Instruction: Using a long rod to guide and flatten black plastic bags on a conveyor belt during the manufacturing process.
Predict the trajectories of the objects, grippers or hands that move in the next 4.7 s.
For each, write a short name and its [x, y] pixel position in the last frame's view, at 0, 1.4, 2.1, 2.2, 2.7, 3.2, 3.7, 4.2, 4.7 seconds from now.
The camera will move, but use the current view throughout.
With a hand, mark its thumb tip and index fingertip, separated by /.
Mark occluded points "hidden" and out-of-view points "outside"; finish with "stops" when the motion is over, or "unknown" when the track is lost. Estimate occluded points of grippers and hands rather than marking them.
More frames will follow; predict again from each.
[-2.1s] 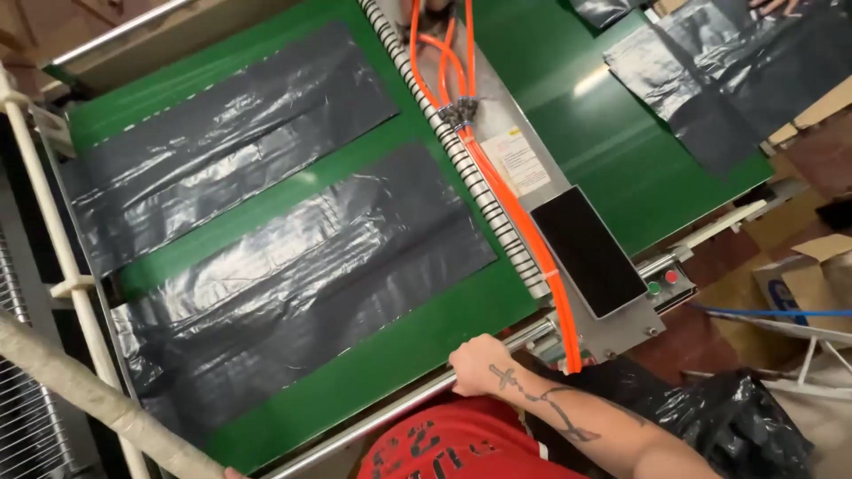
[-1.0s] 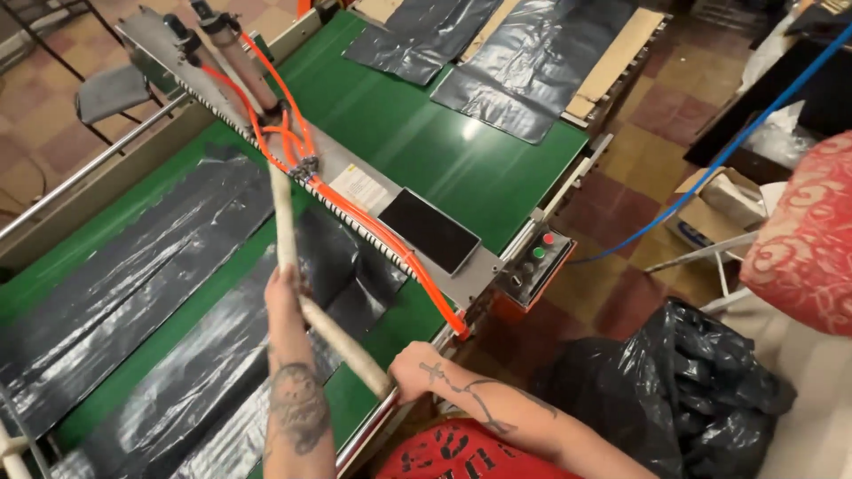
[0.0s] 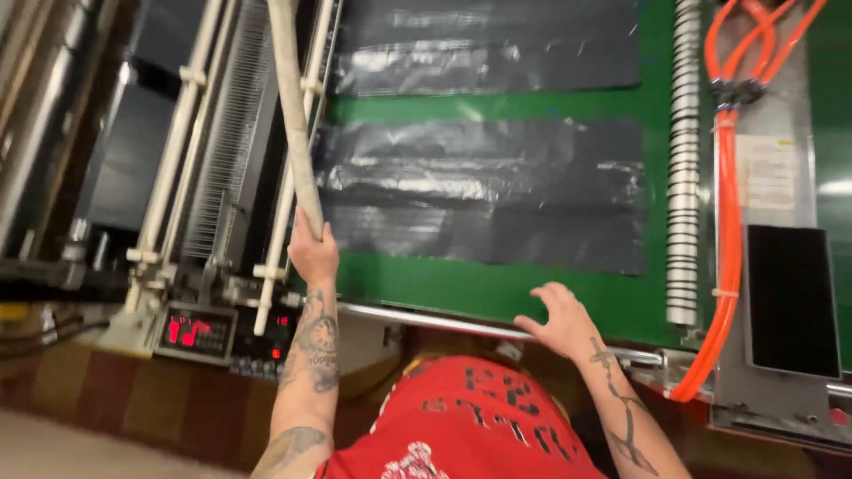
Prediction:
long bent tape-wrapped white rod: [300, 153] [319, 230] [486, 150] [521, 167] [402, 204] [336, 226] [428, 166] [505, 173] [301, 225]
left hand: [328, 224]/[299, 206] [341, 272]/[314, 258] [489, 171]/[476, 158] [528, 169]/[517, 158] [388, 275]/[373, 248] [346, 269]/[326, 252] [436, 184]/[419, 172] [483, 219]/[476, 190] [329, 262]/[296, 252]
right hand: [514, 320]/[533, 294] [534, 283]/[550, 266] [543, 277]/[553, 274] [540, 278]/[550, 279] [530, 284]/[555, 256] [536, 278]/[554, 262] [550, 269]/[560, 259] [528, 277]/[543, 251] [532, 282]/[548, 261]

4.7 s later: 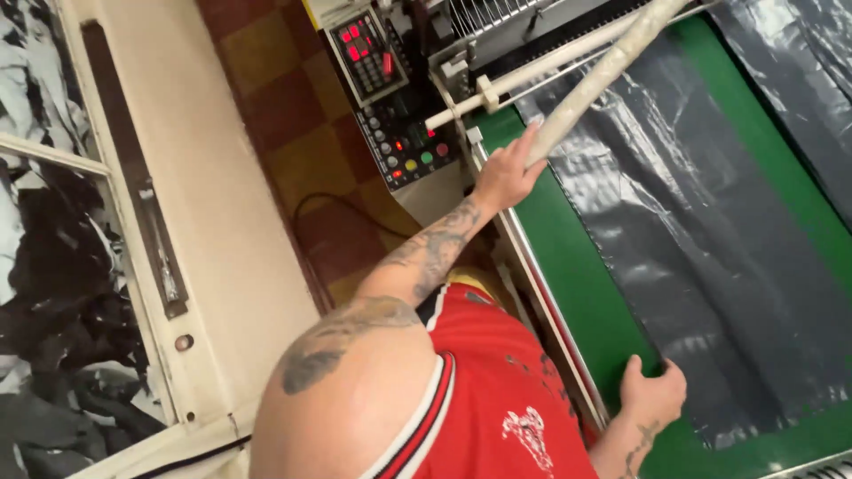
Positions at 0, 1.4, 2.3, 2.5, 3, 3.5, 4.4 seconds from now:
long bent tape-wrapped white rod: [572, 109] [627, 213] [741, 131] [838, 323] [704, 210] [577, 97] [731, 232]
left hand: [548, 161]/[537, 122] [561, 233]/[583, 208] [707, 176]/[707, 141] [787, 333]/[804, 310] [641, 226]/[660, 194] [538, 159]/[536, 125] [792, 215]/[784, 187]
right hand: [639, 359]/[666, 361] [648, 346]/[677, 351] [660, 344]/[665, 349] [639, 346]/[647, 351] [649, 352]/[677, 357] [643, 349]/[664, 353] [670, 307]/[669, 319]

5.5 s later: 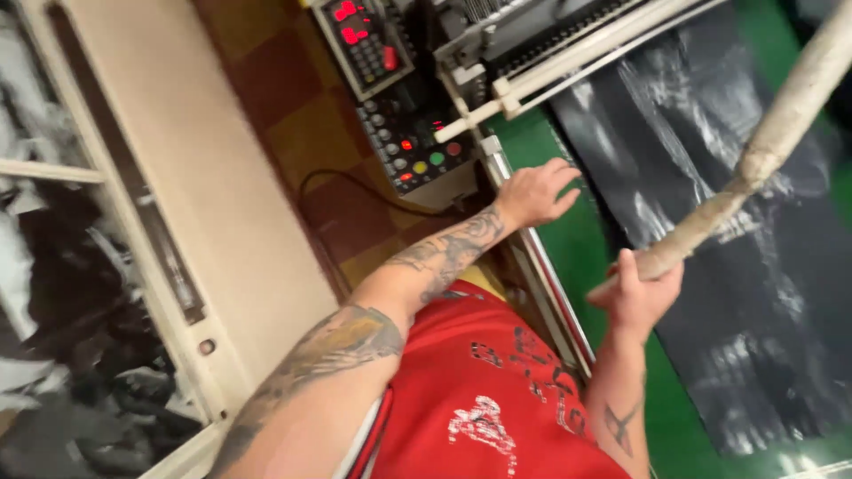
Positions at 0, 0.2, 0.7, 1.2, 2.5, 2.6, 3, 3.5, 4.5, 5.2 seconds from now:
long bent tape-wrapped white rod: [752, 173] [765, 208] [831, 360] [619, 247] [809, 363] [725, 317] [610, 184] [597, 213] [606, 218] [579, 149]
left hand: [576, 195]/[580, 174] [549, 190]/[555, 177] [560, 202]/[554, 193] [572, 202]/[566, 196] [578, 195]/[572, 186] [634, 238]/[641, 232] [564, 245]/[581, 196] [555, 259]/[573, 225] [557, 249]/[583, 214] [542, 197]/[538, 157]
right hand: [625, 254]/[652, 249] [648, 266]/[671, 271] [702, 374]/[709, 371] [578, 250]/[608, 247] [638, 383]/[677, 389] [593, 385]/[620, 386] outside outside outside [596, 397]/[611, 410]

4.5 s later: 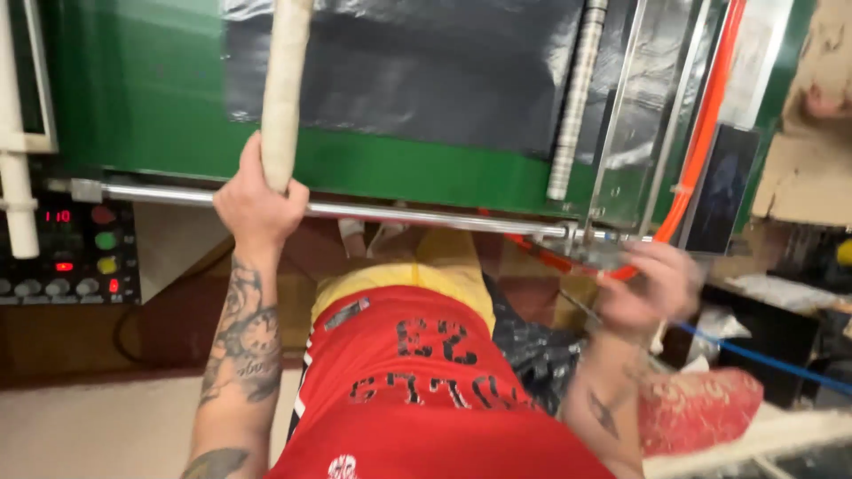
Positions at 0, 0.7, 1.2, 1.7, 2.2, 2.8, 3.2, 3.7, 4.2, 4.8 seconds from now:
long bent tape-wrapped white rod: [281, 113] [163, 89] outside [408, 43] [215, 43] [212, 39] [106, 1] outside [276, 13] outside
left hand: [289, 184]/[261, 134] [213, 164]/[150, 140] outside [396, 75]/[385, 42] [237, 160]/[195, 127] [235, 158]/[191, 126] [163, 89]/[103, 51] [432, 7]/outside [269, 135]/[242, 93] [137, 83]/[75, 42]
right hand: [599, 275]/[627, 257] [457, 232]/[476, 222] [461, 230]/[487, 219] [464, 236]/[485, 215] [473, 201]/[483, 179] [454, 164]/[483, 134] stops

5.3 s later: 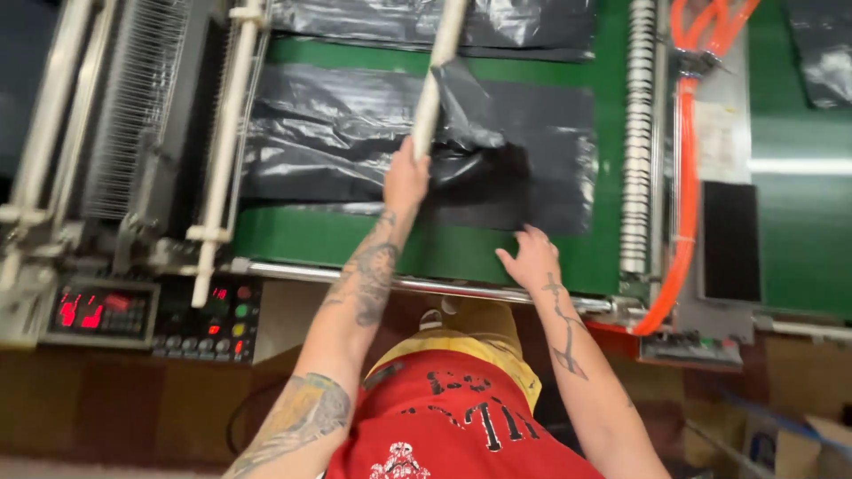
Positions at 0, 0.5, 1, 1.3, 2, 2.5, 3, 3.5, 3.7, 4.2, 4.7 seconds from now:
long bent tape-wrapped white rod: [426, 117] [416, 123] [269, 153] [263, 118] [472, 149] [285, 126] [278, 143] [512, 86] [473, 138] [277, 158] [264, 119]
left hand: [426, 159]/[411, 138] [399, 187]/[388, 159] [297, 198]/[266, 182] [294, 182]/[267, 167] [472, 179]/[460, 152] [309, 195]/[280, 169] [301, 191]/[268, 170] [503, 159]/[488, 133] [457, 193]/[449, 163] [291, 220]/[263, 202] [287, 164]/[257, 142]

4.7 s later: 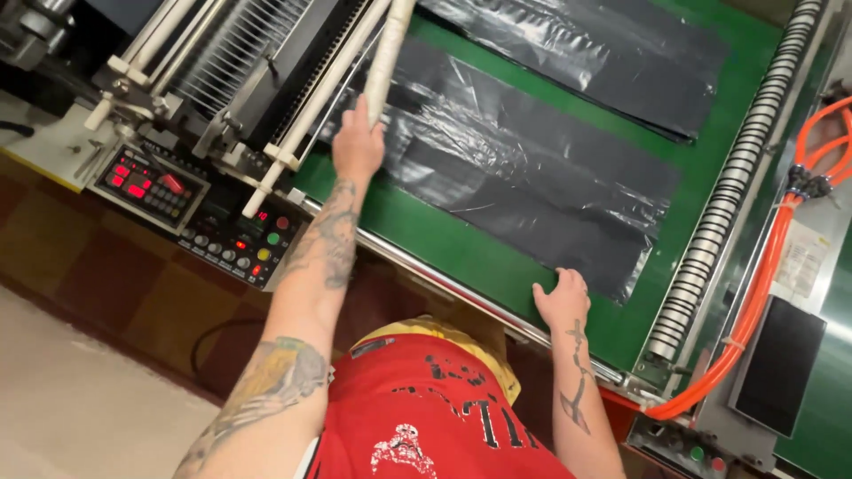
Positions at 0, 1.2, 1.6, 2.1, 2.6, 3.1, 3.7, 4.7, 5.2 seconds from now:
long bent tape-wrapped white rod: [379, 80] [378, 132] [377, 91] [570, 175] [454, 127] [335, 134] [513, 148] [370, 123] [435, 119]
left hand: [380, 128]/[363, 97] [362, 200]/[349, 175] [371, 138]/[356, 109] [569, 184]/[564, 171] [410, 198]/[407, 171] [351, 166]/[325, 144] [495, 189]/[494, 162] [378, 164]/[358, 139] [440, 145]/[419, 118]
right hand: [536, 287]/[558, 270] [531, 290]/[557, 269] [528, 291]/[555, 270] [530, 296]/[551, 281] [532, 291]/[554, 269] [533, 291]/[552, 275] [533, 291]/[551, 277] [531, 289]/[551, 274] [533, 289]/[545, 283]

